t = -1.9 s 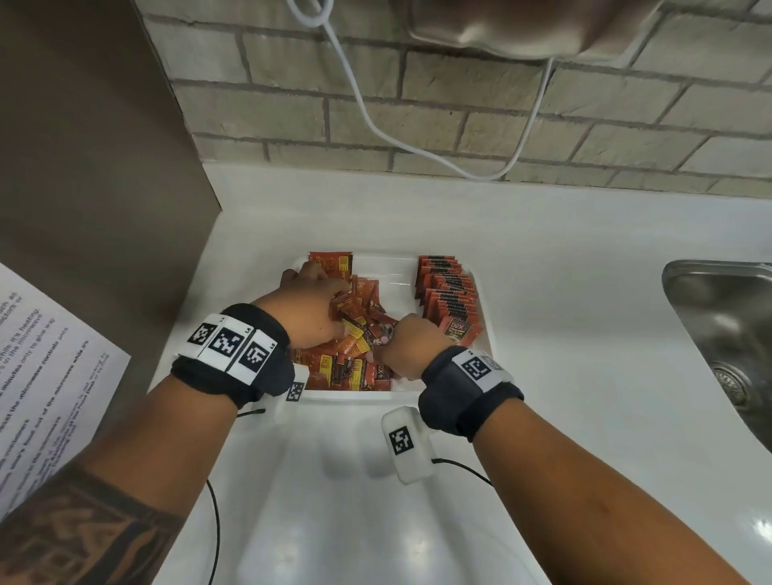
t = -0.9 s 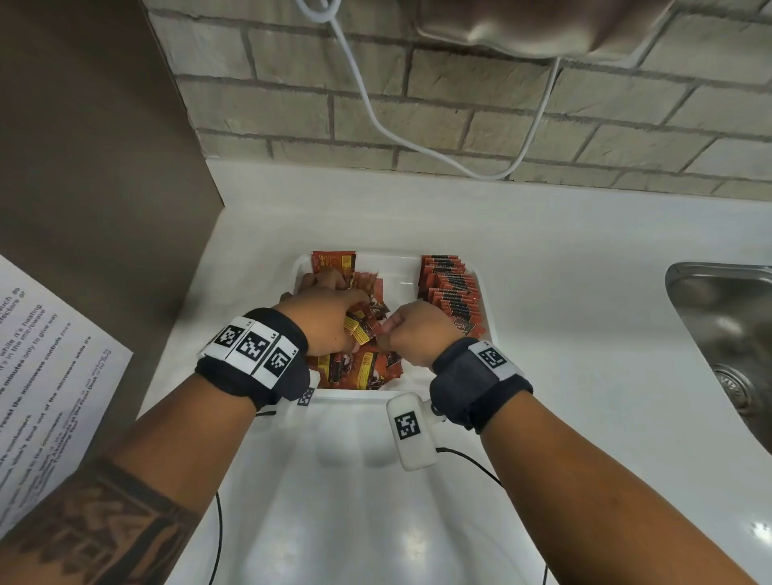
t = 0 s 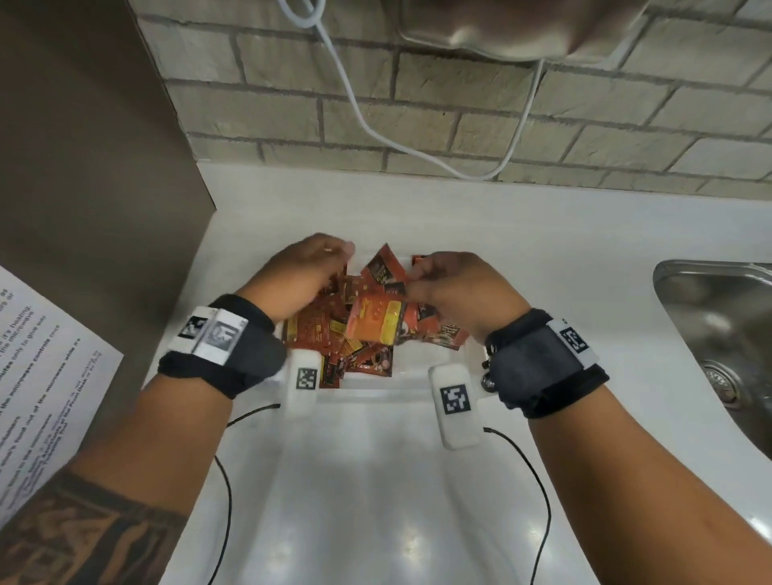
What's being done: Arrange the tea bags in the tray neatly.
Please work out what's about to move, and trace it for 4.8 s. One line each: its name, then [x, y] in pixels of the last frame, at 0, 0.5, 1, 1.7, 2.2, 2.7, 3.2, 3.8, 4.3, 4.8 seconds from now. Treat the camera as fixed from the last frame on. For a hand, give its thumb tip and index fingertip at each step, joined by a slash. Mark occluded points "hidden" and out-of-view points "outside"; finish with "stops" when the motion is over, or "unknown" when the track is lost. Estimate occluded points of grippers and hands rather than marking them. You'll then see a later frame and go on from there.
bunch of orange tea bags: [379, 302] [341, 266] [300, 258] [278, 251] [378, 274] [380, 271] [347, 261] [360, 249] [358, 249] [361, 240]
orange tea bag with yellow label: hidden hidden [350, 292] [355, 283] [398, 253] [440, 261] [386, 292] [452, 222] [434, 241] hidden
left hand: [359, 249]/[356, 245] [354, 272]/[350, 225] [308, 263]/[297, 222] [271, 250]/[263, 212] [370, 237]/[394, 249] [392, 264]/[393, 255] [364, 278]/[350, 253] [380, 275]/[360, 244] [369, 262]/[363, 237] [381, 252]/[376, 245]
right hand: [400, 293]/[406, 289] [366, 248]/[366, 267] [322, 326]/[337, 334] [377, 282]/[377, 295] [416, 264]/[412, 271] [437, 270]/[442, 255] [399, 283]/[375, 276] [429, 217]/[417, 209] [395, 264]/[395, 242] [374, 295]/[382, 270]

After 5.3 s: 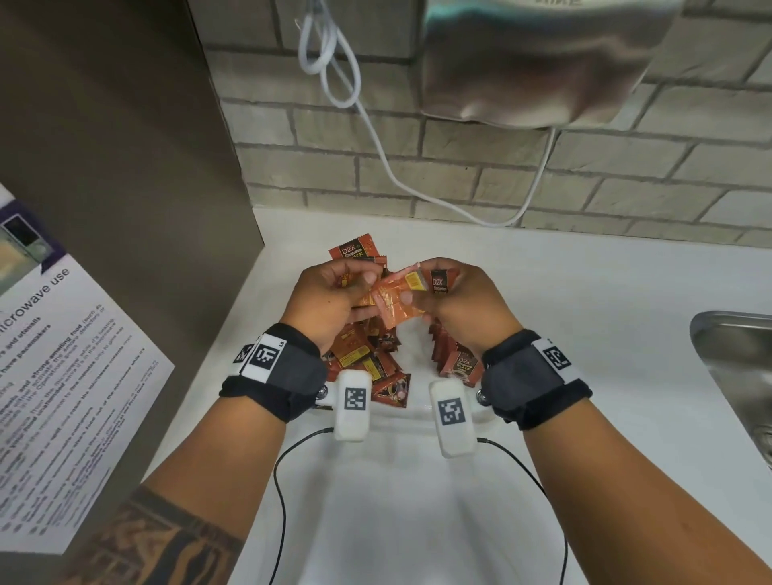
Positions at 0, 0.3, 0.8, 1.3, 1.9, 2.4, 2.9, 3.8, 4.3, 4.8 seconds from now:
bunch of orange tea bags: [365, 265] [371, 267] [377, 266] [390, 270] [382, 281] [390, 282] [391, 285] [408, 312] [420, 289] [418, 296]
left hand: [373, 275]/[380, 270] [367, 266]/[380, 263] [386, 296]/[392, 271] [400, 294]/[393, 282] [381, 295]/[383, 272] [390, 287]/[389, 267] [396, 289]/[391, 270] [395, 278]/[381, 260] [384, 269]/[392, 257] [377, 269]/[372, 259]
right hand: [403, 291]/[411, 273] [414, 305]/[399, 293] [401, 314]/[414, 274] [398, 303]/[413, 285] [432, 277]/[430, 264] [433, 285]/[410, 279] [428, 286]/[434, 262] [413, 336]/[392, 321] [410, 274]/[405, 273] [402, 279]/[415, 276]

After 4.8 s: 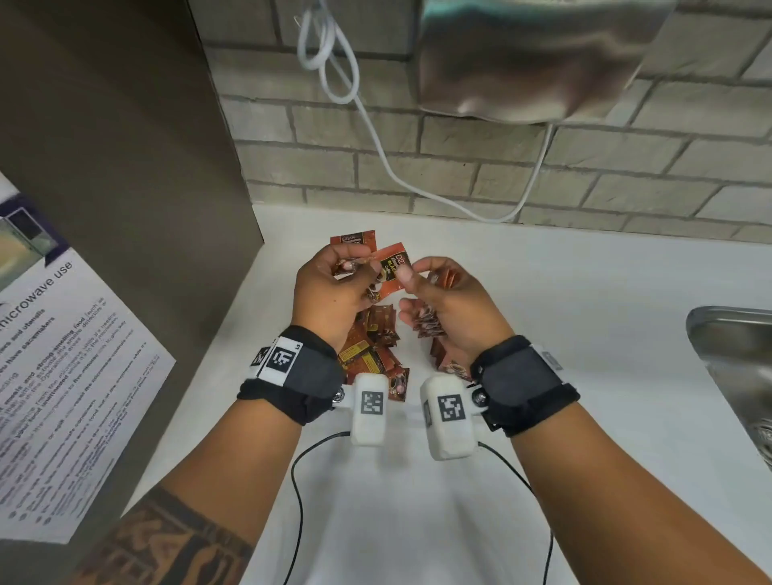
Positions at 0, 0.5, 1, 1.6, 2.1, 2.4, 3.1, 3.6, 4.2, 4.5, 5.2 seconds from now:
bunch of orange tea bags: [416, 289] [446, 270] [430, 283] [426, 313] [424, 294] [416, 275] [405, 276] [402, 275] [389, 310] [449, 379] [456, 384]
orange tea bag: hidden hidden hidden hidden hidden hidden hidden [436, 284] [466, 337] [465, 363] [466, 363]
left hand: [375, 263]/[371, 253] [389, 273]/[388, 257] [436, 311]/[421, 254] [433, 332]/[455, 267] [423, 319]/[448, 243] [419, 255]/[410, 235] [437, 285]/[437, 252] [427, 272]/[435, 256] [410, 325]/[418, 309] [447, 396]/[464, 388] [451, 401]/[451, 392]
right hand: [400, 272]/[413, 270] [436, 269]/[436, 235] [401, 287]/[395, 279] [407, 302]/[401, 289] [406, 298]/[401, 299] [405, 277]/[391, 266] [428, 264]/[438, 238] [451, 268]/[452, 265] [489, 327]/[487, 326] [483, 355]/[478, 357] [478, 359]/[473, 356]

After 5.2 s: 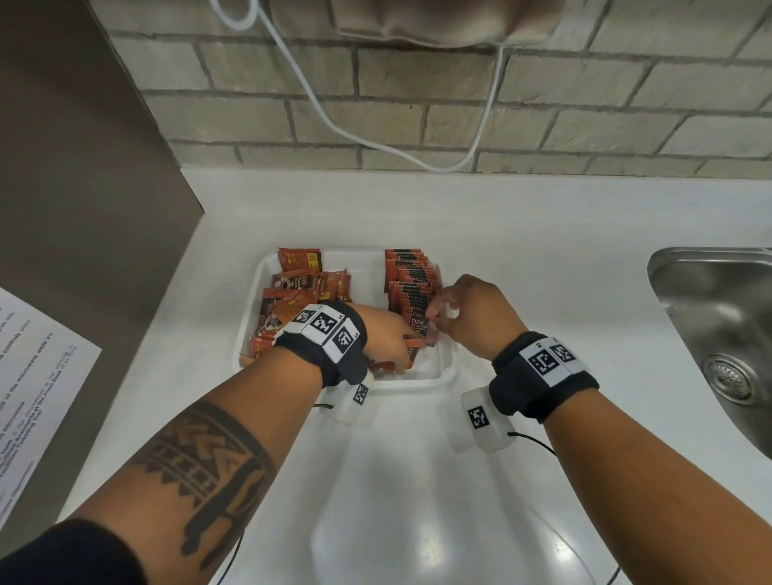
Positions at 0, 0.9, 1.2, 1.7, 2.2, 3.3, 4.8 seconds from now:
bunch of orange tea bags: [411, 347] [417, 350] [415, 350] [416, 342] [417, 344] [359, 275] [411, 353]
orange tea bag: hidden hidden hidden hidden hidden [415, 305] [421, 327]
left hand: [405, 366]/[408, 356] [406, 370]/[409, 358] [402, 372]/[404, 362] [407, 363]/[411, 354] [411, 364]/[412, 359] [399, 281]/[388, 291] [419, 371]/[405, 370]
right hand: [432, 321]/[427, 318] [430, 319]/[423, 312] [430, 318]/[424, 309] [434, 316]/[422, 311] [432, 319]/[422, 309] [439, 293]/[437, 297] [431, 313]/[426, 308]

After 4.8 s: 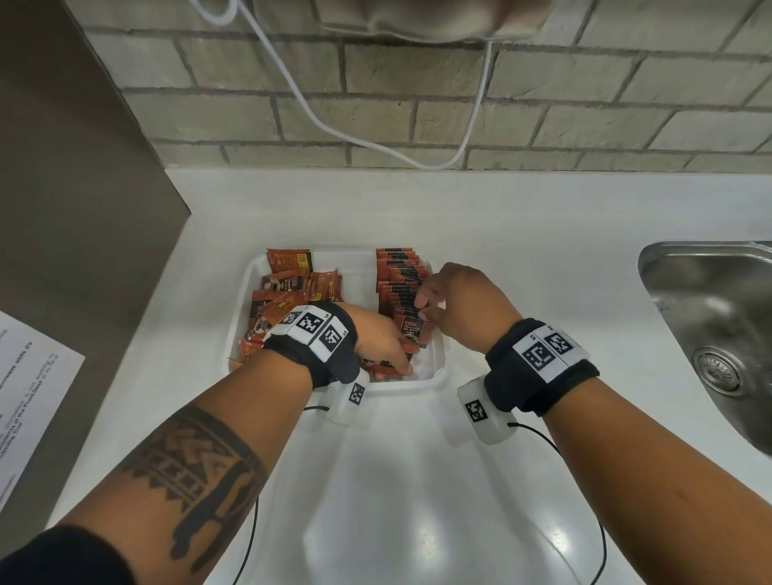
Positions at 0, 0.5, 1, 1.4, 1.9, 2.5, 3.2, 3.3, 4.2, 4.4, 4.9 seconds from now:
bunch of orange tea bags: [404, 353] [378, 289] [355, 324] [405, 348] [406, 351] [400, 349] [340, 297] [337, 313] [385, 369] stops
orange tea bag: hidden [390, 288] [408, 331] [410, 327] [411, 329] [411, 328] [408, 337] hidden hidden hidden hidden
orange tea bag: hidden hidden hidden hidden hidden hidden [398, 307] [408, 325] [413, 335] stops
left hand: [412, 372]/[398, 370] [403, 313]/[403, 311] [381, 352]/[354, 358] [412, 373]/[403, 365] [413, 372]/[396, 373] [401, 369]/[391, 368] [381, 327]/[361, 323] [365, 340]/[332, 340] [414, 368]/[397, 375] stops
right hand: [424, 313]/[418, 308] [407, 295]/[413, 282] [429, 318]/[423, 323] [421, 316]/[419, 322] [421, 323]/[416, 321] [423, 318]/[418, 311] [427, 305]/[425, 310] [433, 317]/[432, 321] [427, 326]/[426, 326] [428, 327]/[426, 326] [423, 334]/[424, 321]

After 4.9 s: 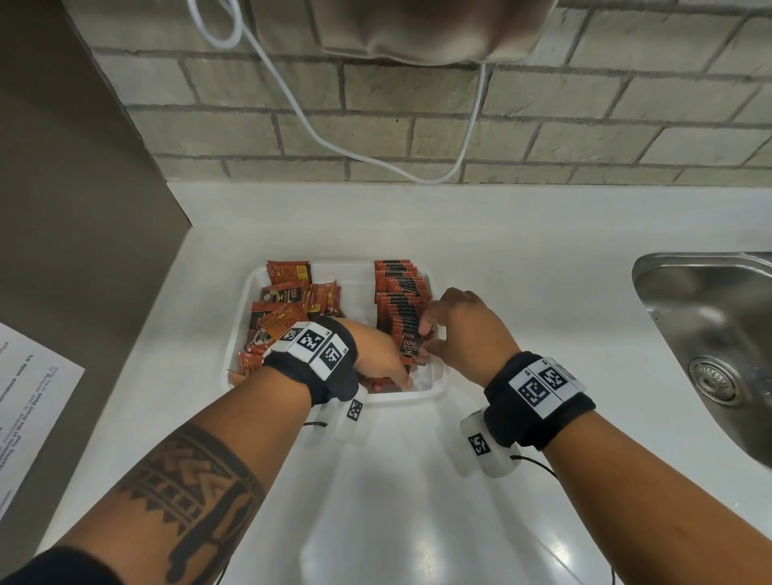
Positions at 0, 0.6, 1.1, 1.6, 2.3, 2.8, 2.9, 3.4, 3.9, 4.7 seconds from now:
bunch of orange tea bags: [384, 382] [381, 321] [344, 323] [404, 369] [390, 383] [391, 382] [389, 382] [397, 360] [347, 307] hidden
orange tea bag: hidden [389, 322] [410, 343] [408, 351] [410, 349] [412, 347] [412, 347] [415, 352] [407, 355] hidden
orange tea bag: hidden hidden hidden hidden hidden hidden hidden hidden [404, 320] [413, 359]
left hand: [412, 383]/[392, 386] [393, 344]/[389, 349] [369, 344]/[340, 348] [400, 385]/[382, 390] [405, 383]/[388, 388] [413, 380]/[395, 383] [414, 381]/[397, 382] [396, 377]/[384, 383] [398, 331]/[363, 347] [400, 381]/[398, 381]
right hand: [421, 345]/[422, 332] [412, 333]/[416, 319] [426, 328]/[420, 329] [410, 338]/[409, 337] [420, 345]/[413, 345] [420, 340]/[416, 341] [419, 340]/[417, 341] [418, 336]/[422, 332] [420, 315]/[423, 312] [418, 347]/[412, 350]

